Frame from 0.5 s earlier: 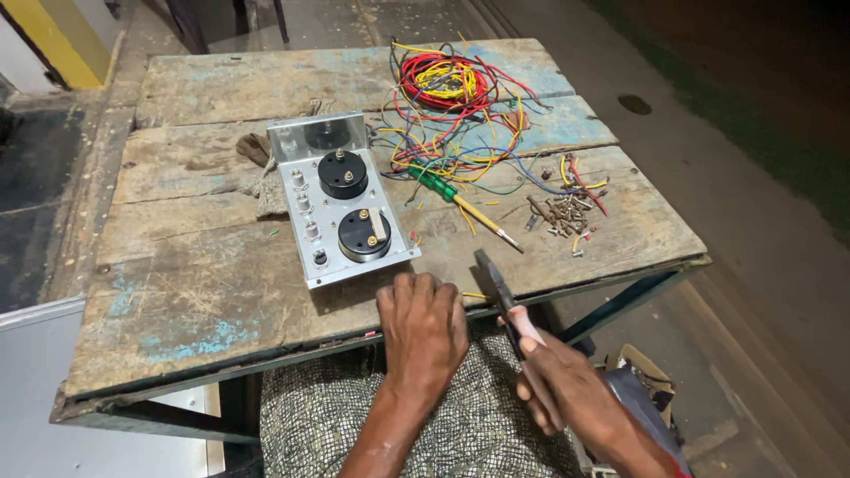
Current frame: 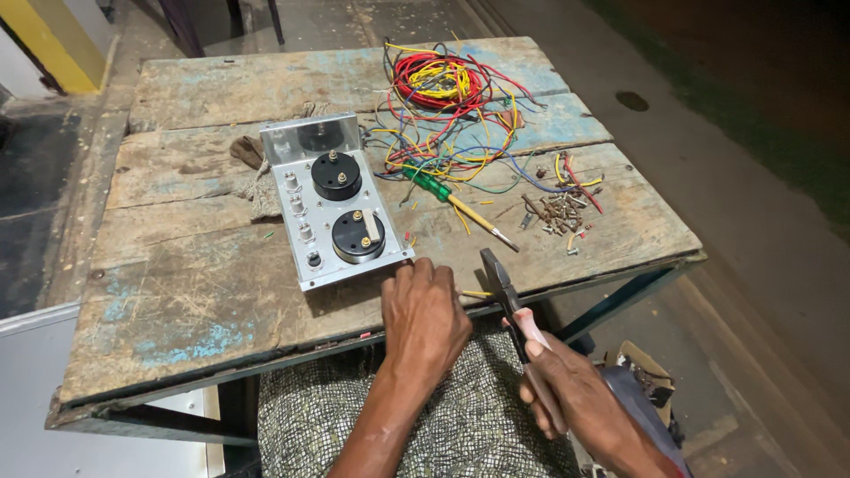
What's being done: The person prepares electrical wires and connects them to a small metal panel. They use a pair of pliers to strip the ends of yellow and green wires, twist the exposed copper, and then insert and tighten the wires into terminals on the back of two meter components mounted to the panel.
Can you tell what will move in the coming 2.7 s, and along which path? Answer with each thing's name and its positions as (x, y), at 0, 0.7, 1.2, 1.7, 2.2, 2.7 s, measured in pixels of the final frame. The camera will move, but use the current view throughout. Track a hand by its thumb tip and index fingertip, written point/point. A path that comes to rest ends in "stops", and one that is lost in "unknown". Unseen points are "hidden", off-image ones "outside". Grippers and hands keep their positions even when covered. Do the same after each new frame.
pliers with pink handle: (522, 320) (501, 324) (504, 325) (517, 319) (502, 325) (505, 322)
right hand: (531, 339)/(517, 316) (514, 346)/(499, 329) (516, 341)/(500, 323) (531, 340)/(515, 310) (512, 349)/(503, 330) (517, 353)/(505, 325)

